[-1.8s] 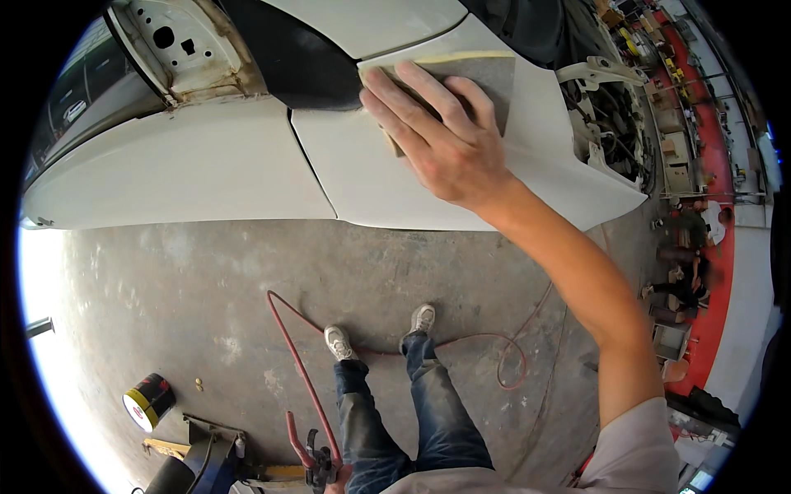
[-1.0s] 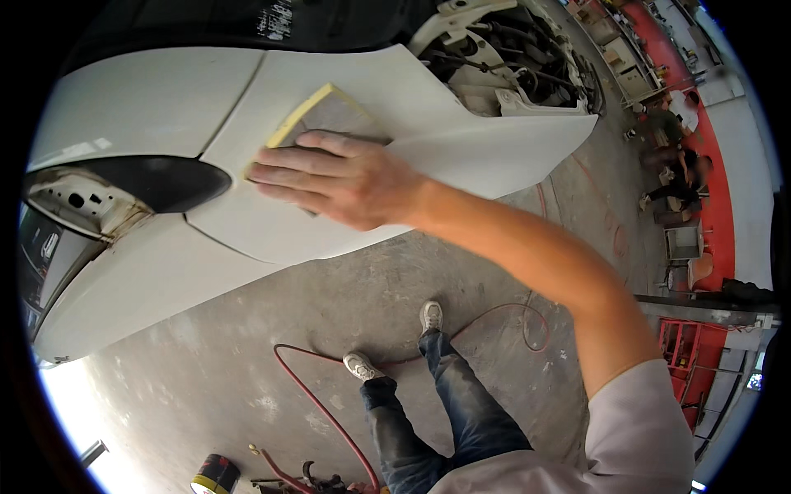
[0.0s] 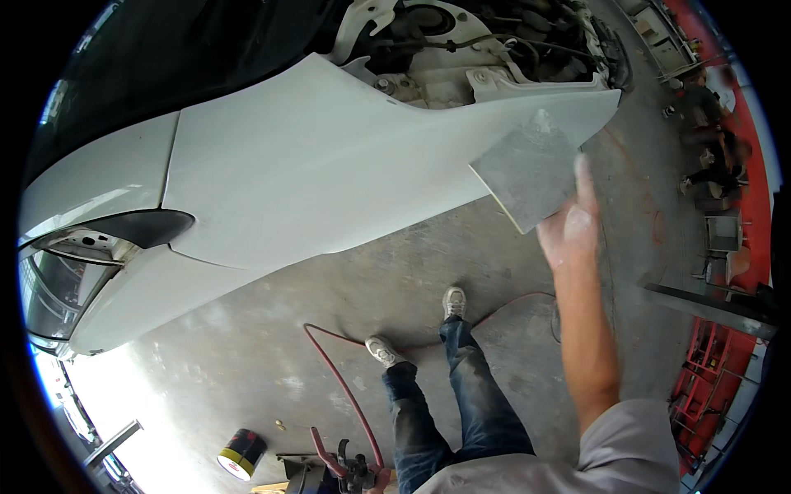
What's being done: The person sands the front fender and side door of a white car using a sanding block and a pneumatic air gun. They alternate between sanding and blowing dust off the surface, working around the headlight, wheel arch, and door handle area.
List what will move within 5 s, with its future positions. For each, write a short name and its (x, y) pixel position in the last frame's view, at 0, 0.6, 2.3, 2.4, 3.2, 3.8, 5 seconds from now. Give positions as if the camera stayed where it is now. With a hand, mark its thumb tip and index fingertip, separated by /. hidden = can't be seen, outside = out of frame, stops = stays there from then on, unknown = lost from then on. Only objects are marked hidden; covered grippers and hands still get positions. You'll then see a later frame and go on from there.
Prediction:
gray and yellow sanding sponge: (529, 175) (266, 185) (350, 138) (350, 133) (312, 170) (230, 171) (330, 108)
black air blow gun with red nozzle and hose: (351, 471) (335, 465) (370, 493) outside (362, 462) (410, 466) (415, 474)
left hand: (379, 471)/(375, 476) (368, 463)/(368, 467) (402, 482)/(399, 490) (403, 484)/(399, 492) (391, 444)/(390, 459) (438, 429)/(441, 447) (449, 433)/(450, 453)
right hand: (571, 164)/(562, 147) (290, 195)/(241, 182) (336, 189)/(332, 97) (343, 192)/(337, 101) (338, 194)/(283, 157) (262, 171)/(202, 143) (349, 110)/(291, 91)

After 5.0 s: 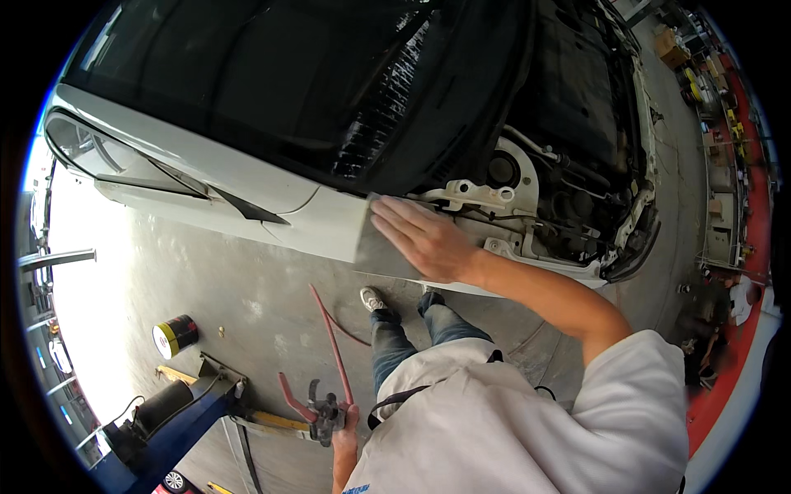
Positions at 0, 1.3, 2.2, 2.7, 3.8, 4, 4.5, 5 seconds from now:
gray and yellow sanding sponge: (395, 237) (391, 258) (329, 241) (366, 226) (400, 267) (389, 269) (425, 291) (430, 278)
black air blow gun with red nozzle and hose: (324, 417) (354, 407) (357, 392) (360, 402) (373, 400) (357, 412) (300, 405) (241, 375)
left hand: (354, 406)/(348, 417) (373, 403)/(368, 409) (376, 383)/(374, 395) (379, 390)/(377, 401) (384, 391)/(383, 401) (374, 402)/(375, 413) (317, 404)/(320, 416) (260, 383)/(259, 391)
right hand: (404, 242)/(382, 214) (405, 262)/(383, 236) (350, 240)/(321, 232) (379, 218)/(344, 211) (412, 271)/(385, 258) (402, 270)/(375, 261) (436, 296)/(413, 276) (436, 268)/(442, 260)

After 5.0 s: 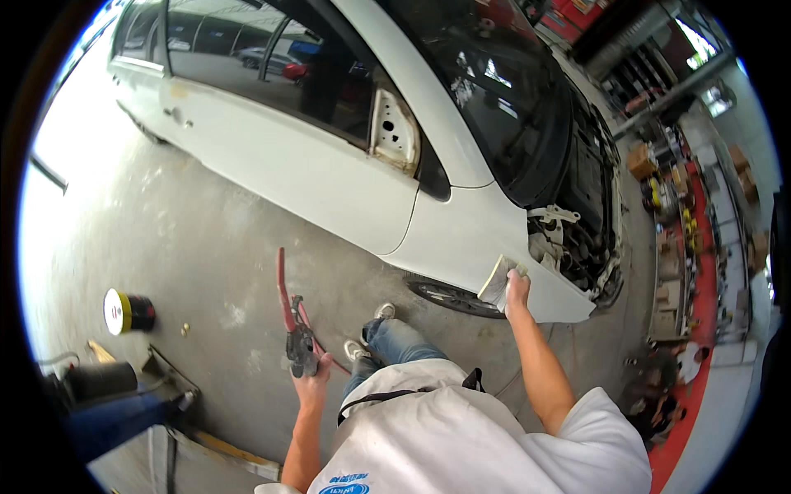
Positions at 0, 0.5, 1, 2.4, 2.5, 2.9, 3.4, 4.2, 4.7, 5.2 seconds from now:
gray and yellow sanding sponge: (501, 283) (498, 262) (470, 243) (491, 208) (483, 213) (488, 212) (488, 224) (455, 211) (449, 210) (460, 209)
black air blow gun with red nozzle and hose: (300, 345) (301, 311) (261, 264) (246, 196) (246, 199) (245, 197) (242, 200) (248, 198) (234, 195) (235, 190)
left hand: (327, 357)/(321, 367) (323, 332)/(316, 340) (282, 294)/(274, 299) (260, 239)/(251, 240) (261, 240)/(252, 240) (260, 238)/(251, 240) (257, 242)/(247, 243) (261, 241)/(251, 240) (250, 238)/(240, 238) (251, 235)/(240, 234)
right hand: (511, 273)/(510, 271) (514, 243)/(513, 244) (487, 230)/(487, 234) (501, 194)/(497, 203) (494, 198)/(489, 208) (495, 194)/(492, 204) (496, 207)/(495, 212) (461, 198)/(460, 202) (455, 200)/(453, 202) (467, 200)/(465, 203)

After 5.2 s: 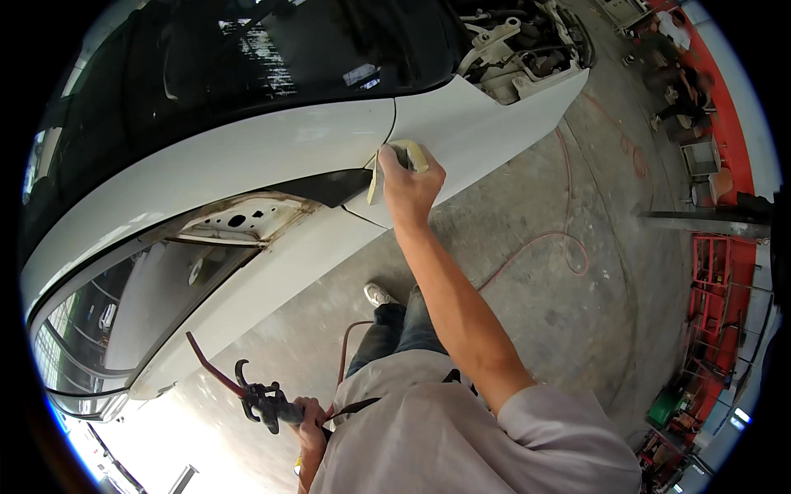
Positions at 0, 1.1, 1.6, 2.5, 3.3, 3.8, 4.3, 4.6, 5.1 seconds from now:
gray and yellow sanding sponge: (395, 167) (423, 133) (447, 113) (452, 116) (434, 113) (424, 144) (438, 121) (429, 147) (412, 162)
black air blow gun with red nozzle and hose: (265, 404) (281, 390) (329, 386) (484, 398) (540, 316) (533, 319) (545, 319) (548, 329) (533, 348)
left hand: (314, 400)/(310, 412) (331, 392)/(329, 402) (379, 375)/(377, 389) (499, 366)/(501, 380) (540, 290)/(547, 300) (538, 288)/(545, 299) (540, 289)/(549, 301) (543, 298)/(551, 309) (537, 317)/(544, 327)
right hand: (388, 150)/(390, 153) (406, 115)/(415, 119) (418, 104)/(430, 105) (462, 116)/(440, 131) (445, 107)/(425, 129) (435, 134)/(411, 153) (446, 114)/(419, 132) (438, 142)/(405, 155) (421, 154)/(382, 165)

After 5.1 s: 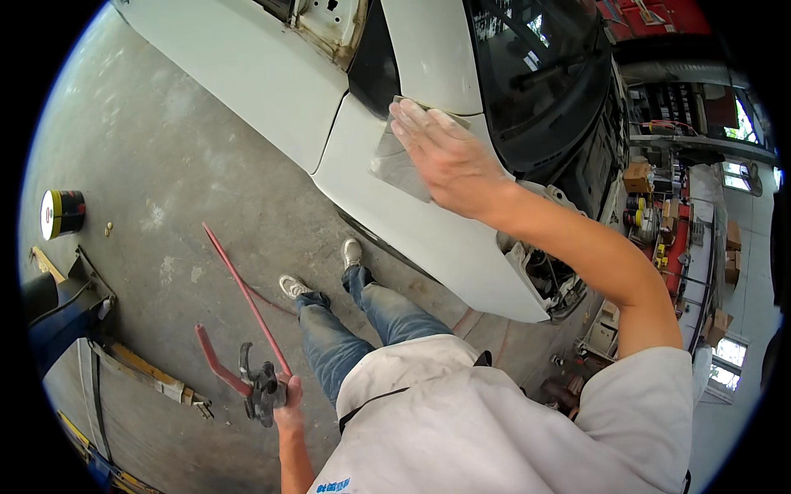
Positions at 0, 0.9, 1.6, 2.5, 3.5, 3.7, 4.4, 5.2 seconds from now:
gray and yellow sanding sponge: (418, 151) (473, 161) (458, 183) (392, 173) (261, 82) (296, 113) (161, 7) (177, 32)
black air blow gun with red nozzle and hose: (262, 391) (298, 390) (308, 382) (323, 385) (301, 388) (300, 385) (249, 345) (234, 301)
left hand: (295, 378)/(290, 391) (323, 373)/(316, 388) (336, 368)/(328, 382) (347, 372)/(337, 386) (312, 378)/(311, 391) (311, 377)/(310, 387) (260, 331)/(262, 335) (242, 292)/(242, 300)
right hand: (429, 159)/(407, 120) (481, 165)/(454, 141) (465, 190)/(451, 154) (410, 182)/(385, 148) (283, 100)/(254, 75) (320, 113)/(279, 107) (166, 1)/(153, 5) (185, 28)/(168, 34)

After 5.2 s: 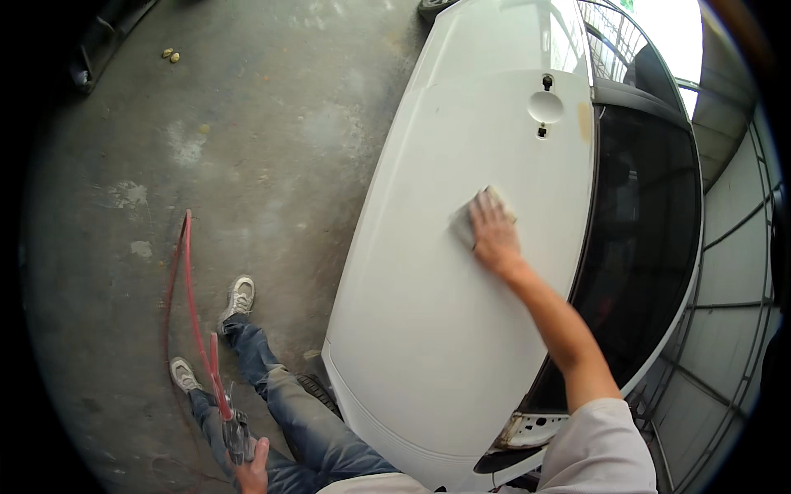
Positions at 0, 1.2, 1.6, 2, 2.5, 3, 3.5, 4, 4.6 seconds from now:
gray and yellow sanding sponge: (480, 219) outside outside hidden outside outside outside outside hidden
black air blow gun with red nozzle and hose: (235, 435) outside outside outside outside hidden outside outside outside
left hand: (257, 442)/(252, 447) outside outside unknown
right hand: (485, 233)/(479, 203) outside outside outside unknown

